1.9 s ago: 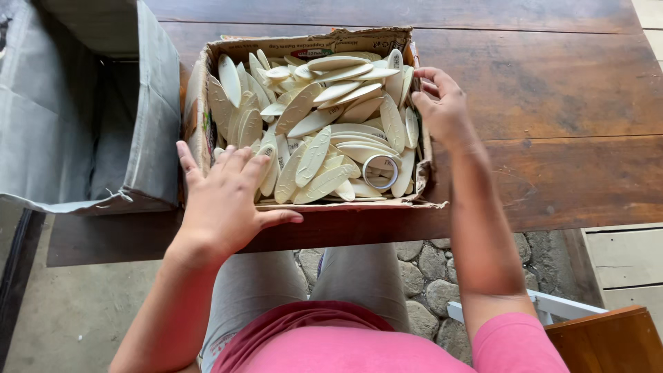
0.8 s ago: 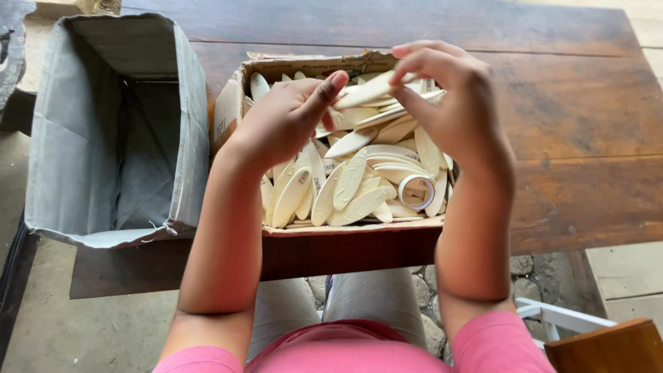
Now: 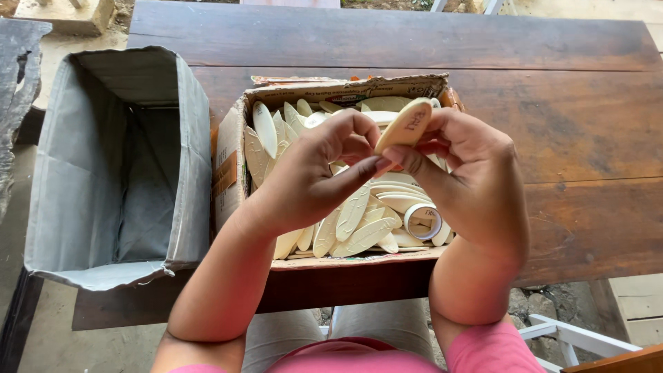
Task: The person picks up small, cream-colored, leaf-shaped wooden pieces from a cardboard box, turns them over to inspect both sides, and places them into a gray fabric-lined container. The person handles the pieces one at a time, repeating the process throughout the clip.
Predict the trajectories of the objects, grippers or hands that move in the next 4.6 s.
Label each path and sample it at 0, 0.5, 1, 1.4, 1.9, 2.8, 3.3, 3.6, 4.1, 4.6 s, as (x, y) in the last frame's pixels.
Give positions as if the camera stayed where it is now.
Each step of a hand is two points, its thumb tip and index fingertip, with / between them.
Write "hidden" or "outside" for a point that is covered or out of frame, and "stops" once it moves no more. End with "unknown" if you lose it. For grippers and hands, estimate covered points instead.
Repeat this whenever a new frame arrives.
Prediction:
cream leaf-shaped wooden piece: (404, 127) (412, 151) (408, 159) (406, 165) (413, 167) (399, 171) (397, 156) (390, 152) (402, 129) (393, 134)
left hand: (385, 161)/(375, 151) (356, 167)/(363, 183) (367, 161)/(334, 181) (369, 177)/(347, 189) (372, 179)/(342, 196) (363, 170)/(340, 191) (349, 155)/(343, 193) (363, 162)/(346, 172) (372, 154)/(368, 117) (342, 145)/(336, 182)
right hand: (389, 156)/(397, 138) (410, 155)/(407, 126) (400, 158)/(391, 137) (398, 165)/(388, 144) (385, 170)/(393, 157) (396, 179)/(393, 152) (426, 144)/(412, 105) (409, 138)/(411, 144) (413, 129)/(437, 88) (432, 113)/(435, 91)

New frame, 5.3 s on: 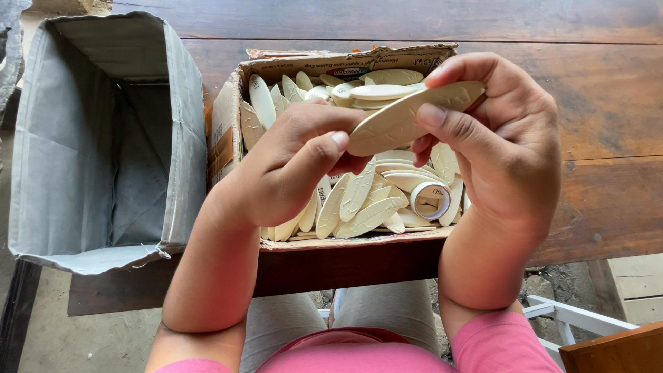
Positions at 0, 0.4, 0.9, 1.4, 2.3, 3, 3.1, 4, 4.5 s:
cream leaf-shaped wooden piece: (414, 117) (423, 110) (408, 123) (415, 143) (391, 144) (386, 148) (389, 147) (364, 99) (368, 116)
left hand: (353, 135)/(378, 162) (365, 130)/(360, 165) (364, 160)/(362, 175) (381, 182)/(375, 194) (411, 142)/(406, 113) (386, 115)/(402, 105) (370, 104)/(398, 102) (407, 146)/(402, 167) (352, 115)/(345, 160)
right hand: (426, 111)/(435, 85) (423, 117)/(454, 56) (445, 110)/(414, 87) (449, 95)/(414, 112) (398, 150)/(393, 129) (392, 138)/(388, 117) (397, 142)/(396, 107) (411, 139)/(397, 106) (415, 149)/(403, 118)

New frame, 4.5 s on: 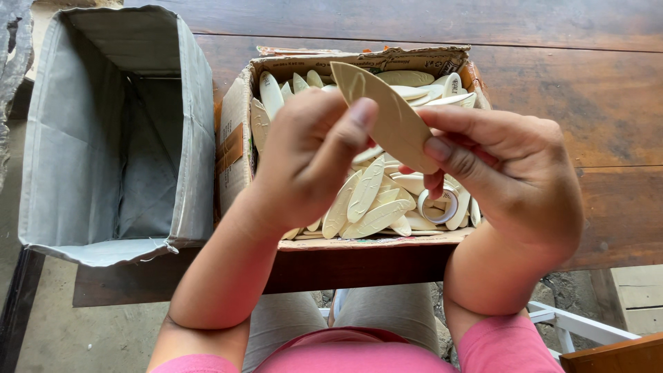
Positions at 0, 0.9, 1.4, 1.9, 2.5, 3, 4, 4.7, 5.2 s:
cream leaf-shaped wooden piece: (385, 117) (376, 124) (367, 110) (376, 119) (382, 139) (380, 131) (243, 83) hidden hidden
left hand: (374, 116)/(361, 161) (342, 83)/(330, 135) (384, 115)/(385, 156) (404, 129)/(433, 165) (365, 118)/(378, 162) (352, 85)/(349, 141) (224, 82)/(221, 69) (297, 179)/(287, 175) (323, 199)/(304, 184)
right hand: (431, 151)/(419, 120) (414, 157)/(408, 123) (407, 162)/(403, 114) (425, 135)/(417, 121) (416, 151)/(416, 145) (409, 143)/(408, 134) (416, 116)/(414, 131) (392, 141)/(394, 123) (390, 145)/(395, 124)

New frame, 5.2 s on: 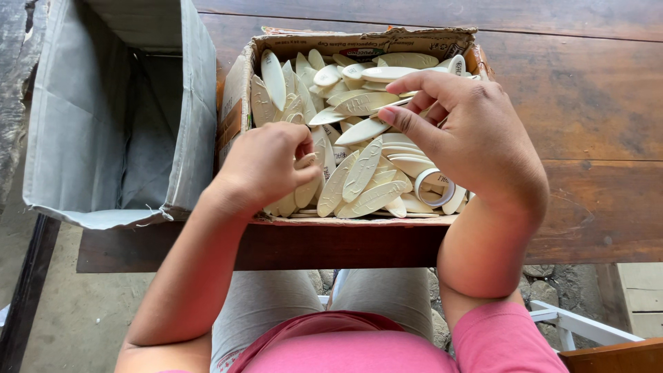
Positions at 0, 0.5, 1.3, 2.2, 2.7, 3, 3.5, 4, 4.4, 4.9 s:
cream leaf-shaped wooden piece: (307, 181) (294, 131) (343, 85) (381, 84) (393, 92) (392, 98) (387, 102) (383, 99) (372, 91) (377, 98)
left hand: (319, 176)/(300, 160) (310, 128)/(313, 125) (361, 84)/(370, 72) (369, 86)/(404, 46) (378, 98)/(405, 55) (379, 114)/(406, 63) (377, 109)/(406, 65) (372, 105)/(397, 73) (366, 99)/(395, 62) (370, 101)/(398, 67)
right hand: (382, 116)/(388, 96) (379, 115)/(386, 95) (399, 90)/(394, 81) (423, 77)/(427, 61) (424, 74)/(435, 73) (435, 80)/(431, 81) (435, 90)/(431, 85) (427, 87)/(424, 86) (451, 56)/(435, 55) (414, 73)/(421, 72)

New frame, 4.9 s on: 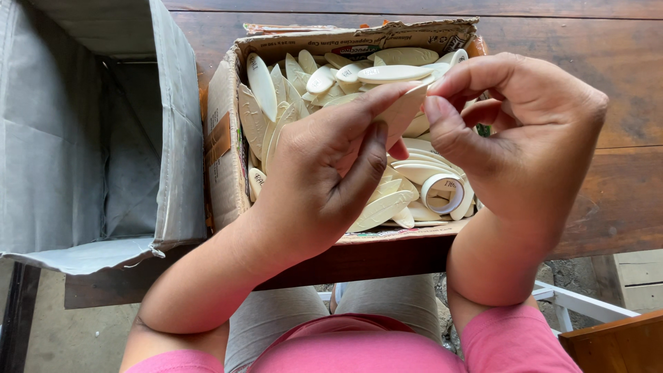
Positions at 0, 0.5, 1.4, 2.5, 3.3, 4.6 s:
cream leaf-shaped wooden piece: (388, 122) (392, 124) (388, 134) (401, 166) (398, 156) (376, 129)
left hand: (383, 130)/(413, 88) (386, 132)/(412, 90) (375, 138)/(406, 102) (383, 174)/(426, 139) (385, 155)/(422, 133) (370, 129)/(404, 122)
right hand: (428, 89)/(436, 87) (443, 94)/(437, 105) (461, 76)/(448, 71) (438, 159)/(441, 127) (454, 125)/(434, 111) (413, 94)/(412, 89)

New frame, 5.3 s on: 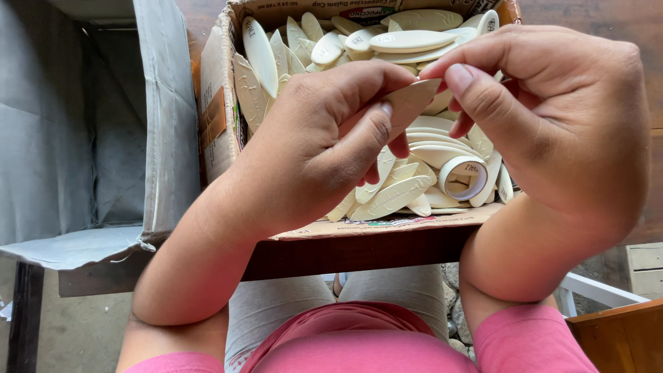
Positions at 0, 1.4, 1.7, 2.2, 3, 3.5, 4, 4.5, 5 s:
cardboard box of wooden pieces: (365, 112) (365, 112) (383, 109) (373, 94) (375, 81) stops
cream leaf-shaped wooden piece: (399, 110) (322, 106) (314, 59) (357, 63) (366, 86) (377, 109) (375, 109) (365, 120) (373, 118)
left hand: (382, 114)/(427, 101) (326, 100)/(342, 102) (314, 64)/(330, 63) (358, 57)/(375, 56) (367, 86)/(382, 66) (376, 118)/(376, 83) (362, 100)/(395, 123) (359, 114)/(382, 132) (352, 115)/(389, 122)
right hand: (454, 62)/(435, 68) (365, 246)/(377, 176) (353, 186)/(386, 141) (408, 109)/(404, 102) (389, 118)/(383, 108) (421, 93)/(413, 93) (397, 119)/(410, 85) (417, 116)/(409, 109) (431, 111)/(421, 107)

